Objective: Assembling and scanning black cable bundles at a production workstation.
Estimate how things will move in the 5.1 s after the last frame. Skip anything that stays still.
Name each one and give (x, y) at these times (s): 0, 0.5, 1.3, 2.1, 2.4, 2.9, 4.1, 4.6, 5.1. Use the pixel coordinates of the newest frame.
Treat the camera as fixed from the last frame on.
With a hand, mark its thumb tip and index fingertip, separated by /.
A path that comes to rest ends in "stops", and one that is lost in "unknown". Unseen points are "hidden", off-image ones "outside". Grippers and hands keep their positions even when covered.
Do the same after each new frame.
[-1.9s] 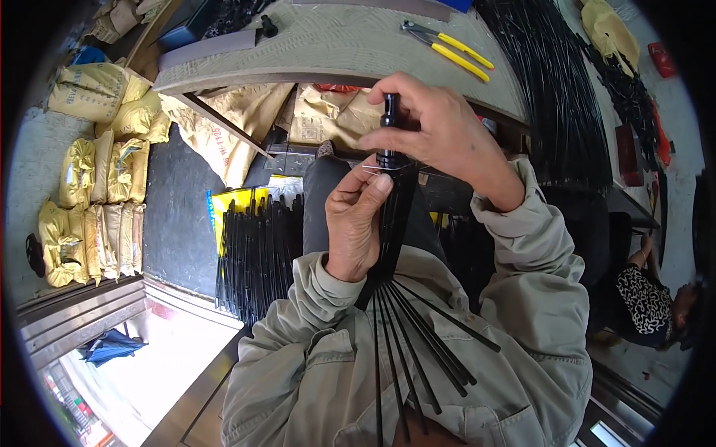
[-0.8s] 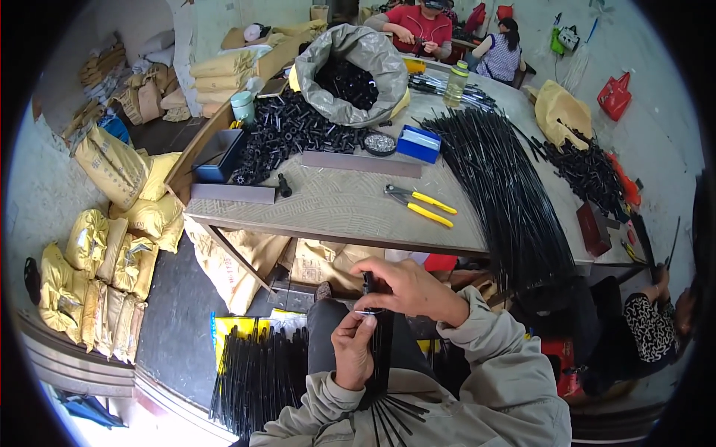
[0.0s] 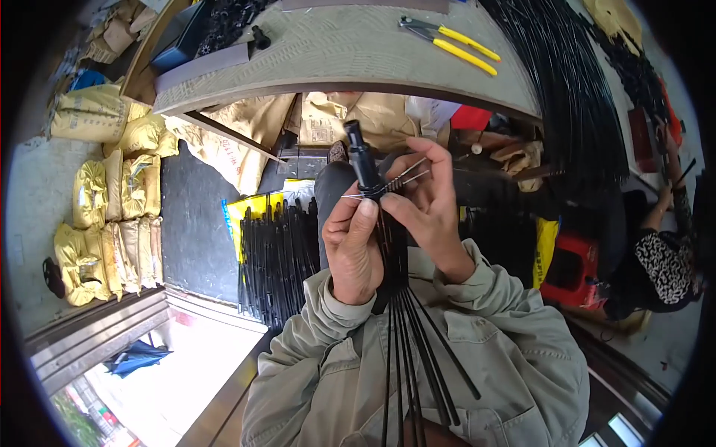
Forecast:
bundle of black umbrella ribs: (394, 259) (392, 256) (389, 265) (315, 194) (284, 215) (283, 226) (282, 225) (276, 229) (280, 247)
black plastic runner tube: (362, 160) (328, 162) (317, 171) (320, 162) (284, 185) (281, 189) (282, 199) (275, 207) (284, 230)
left hand: (368, 203)/(371, 177) (332, 203)/(345, 177) (325, 216)/(342, 177) (343, 202)/(321, 171) (305, 217)/(289, 192) (316, 222)/(303, 197) (290, 227)/(306, 194) (282, 230)/(297, 195) (300, 253)/(323, 219)
right hand: (382, 203)/(412, 141) (370, 198)/(370, 209) (356, 210)/(356, 220) (366, 202)/(366, 182) (329, 223)/(332, 201) (315, 226)/(319, 211) (324, 231)/(328, 220) (320, 230)/(324, 217) (326, 246)/(338, 217)

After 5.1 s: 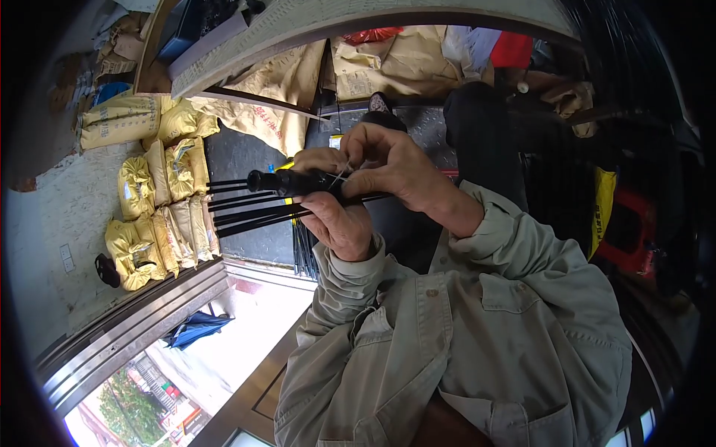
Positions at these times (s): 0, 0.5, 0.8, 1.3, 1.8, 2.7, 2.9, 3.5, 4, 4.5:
bundle of black umbrella ribs: (289, 201) (302, 188) (332, 143) (336, 153) (374, 180) (374, 154) (386, 206) (373, 213) (365, 207) (356, 194)
black plastic runner tube: (285, 182) (312, 171) (331, 133) (361, 146) (394, 174) (390, 135) (413, 196) (394, 186) (392, 182) (379, 167)
yellow-handled end-cutting pliers: outside outside outside (434, 21) (438, 135) (439, 138) (487, 204) (468, 195) (464, 175) (450, 153)
left hand: (299, 204)/(333, 166) (360, 164)/(343, 144) (370, 137)/(350, 116) (390, 163)/(374, 154) (411, 185)/(399, 159) (394, 156)/(391, 123) (424, 210)/(429, 157) (425, 229)/(431, 163) (429, 223)/(427, 158) (432, 203)/(408, 139)
right hand: (343, 195)/(356, 164) (357, 164)/(355, 146) outside (476, 57)/(468, 47) (501, 83)/(486, 75) (499, 124)/(486, 109) (540, 220)/(511, 189) (522, 233)/(493, 180) (518, 217)/(486, 173) (489, 161)/(479, 140)

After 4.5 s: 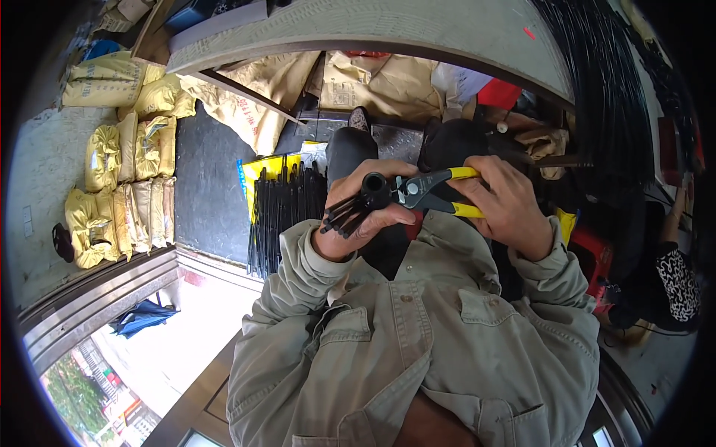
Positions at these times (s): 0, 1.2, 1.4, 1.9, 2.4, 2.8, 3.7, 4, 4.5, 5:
bundle of black umbrella ribs: (350, 212) (278, 212) (287, 247) (295, 207) (294, 185) (287, 158) (270, 169) (265, 172) (251, 188) (263, 183)
black plastic runner tube: (376, 190) (309, 193) (328, 228) (333, 190) (316, 157) (335, 133) (288, 135) (285, 141) (269, 155) (280, 150)
yellow-handled end-cutting pliers: (447, 191) (435, 194) (445, 235) (432, 215) (409, 169) (420, 185) (400, 168) (398, 178) (396, 193) (401, 187)
left hand: (418, 231)/(407, 170) (379, 204)/(334, 116) (372, 265)/(392, 183) (375, 235)/(384, 178) (358, 188)/(354, 146) (291, 160)/(367, 131) (257, 172)/(331, 139) (257, 173)/(332, 142) (248, 191)/(336, 151) (269, 179)/(345, 152)
right hand: (470, 198)/(465, 179) (452, 201)/(442, 175) (478, 273)/(450, 252) (477, 252)/(446, 225) (448, 186)/(432, 156) (464, 223)/(464, 222) (427, 194)/(430, 176) (425, 202)/(428, 178) (420, 202)/(412, 171) (422, 196)/(403, 157)

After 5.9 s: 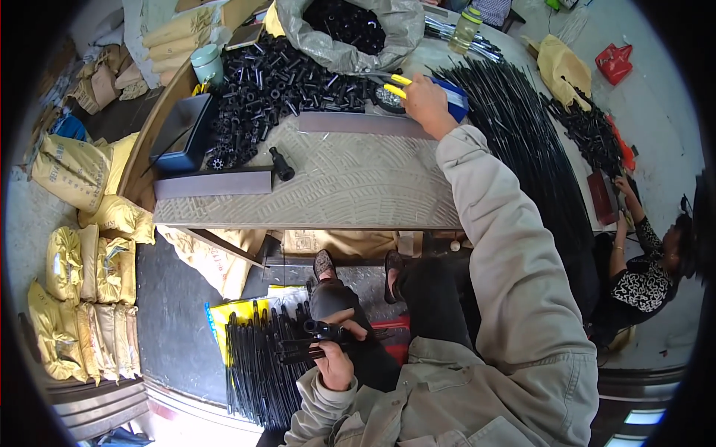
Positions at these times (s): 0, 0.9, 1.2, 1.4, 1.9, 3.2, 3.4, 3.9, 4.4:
bundle of black umbrella ribs: (311, 350) (315, 359) (318, 362) (325, 362) (318, 360) (372, 412) (376, 407) (369, 403) (371, 400)
black plastic runner tube: (324, 331) (329, 338) (322, 339) (328, 340) (318, 335) (399, 382) (400, 375) (396, 374) (401, 372)
yellow-handled end-cutting pliers: (392, 84) (386, 73) (390, 64) (391, 69) (388, 60) (454, 332) (455, 329) (460, 321) (474, 327)
left hand: (320, 341)/(346, 309) (323, 350)/(340, 315) (323, 353)/(340, 318) (329, 353)/(348, 319) (322, 349)/(340, 316) (390, 409)/(406, 372) (398, 398)/(403, 368) (384, 402)/(406, 361) (394, 397)/(406, 359)
right hand: (404, 99)/(410, 93) (400, 87)/(400, 77) (399, 86)/(401, 76) (400, 86)/(401, 76) (393, 79)/(398, 70) (431, 387)/(417, 378) (430, 382)/(418, 374) (424, 362)/(425, 356) (428, 377)/(430, 367)

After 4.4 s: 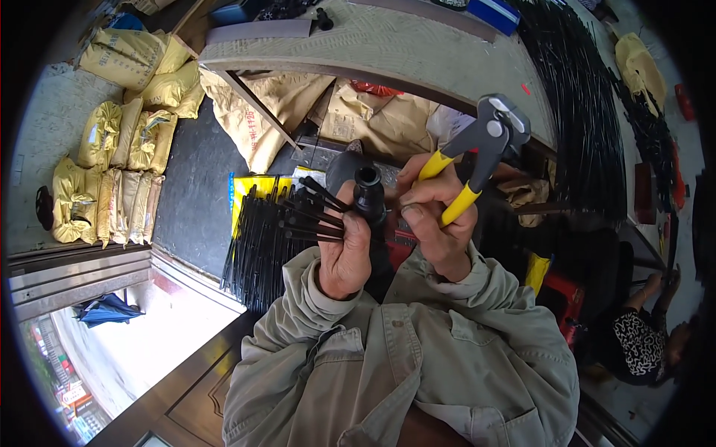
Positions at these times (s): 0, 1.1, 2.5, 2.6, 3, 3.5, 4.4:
bundle of black umbrella ribs: (324, 217) (313, 210) (305, 223) (305, 226) (307, 229) (307, 198) (401, 187)
black plastic runner tube: (369, 194) (349, 183) (335, 203) (336, 210) (343, 208) (320, 187) hidden
yellow-handled end-cutting pliers: (464, 165) (433, 146) (422, 214) (434, 230) (428, 224) (492, 68) (499, 75)
left hand: (347, 210)/(383, 194) (341, 205)/(359, 177) (321, 215)/(369, 193) (320, 222)/(374, 204) (336, 229)/(374, 202) (330, 201)/(327, 172) (415, 178)/(410, 151)
right hand: (397, 213)/(403, 198) (382, 210)/(377, 194) (458, 223)/(446, 208) (463, 250)/(450, 240) (456, 243)/(446, 232) (471, 114)/(478, 96) (387, 183)/(385, 169)

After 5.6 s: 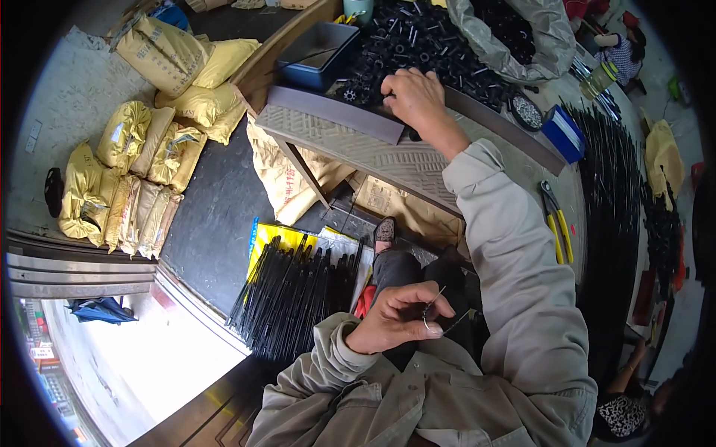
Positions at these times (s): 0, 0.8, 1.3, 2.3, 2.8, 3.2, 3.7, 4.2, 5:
bundle of black umbrella ribs: (439, 330) (493, 343) (518, 347) (504, 342) (497, 343) (467, 353) (447, 367) (439, 364) (417, 345)
round black plastic notch cap: hidden (515, 295) (542, 310) (519, 301) (508, 299) (473, 317) (448, 355) (435, 362) (409, 341)
left hand: (442, 334)/(440, 316) (511, 321)/(508, 305) (533, 326)/(531, 311) (507, 318)/(509, 292) (499, 316)/(499, 284) (463, 334)/(462, 306) (439, 371)/(446, 341) (430, 379)/(437, 352) (410, 347)/(409, 316)
right hand: (389, 99)/(391, 91) (525, 297)/(516, 283) (552, 313)/(553, 305) (524, 305)/(535, 301) (517, 316)/(529, 292) (463, 343)/(469, 320) (442, 380)/(457, 352) (436, 377)/(444, 347) (426, 348)/(442, 343)

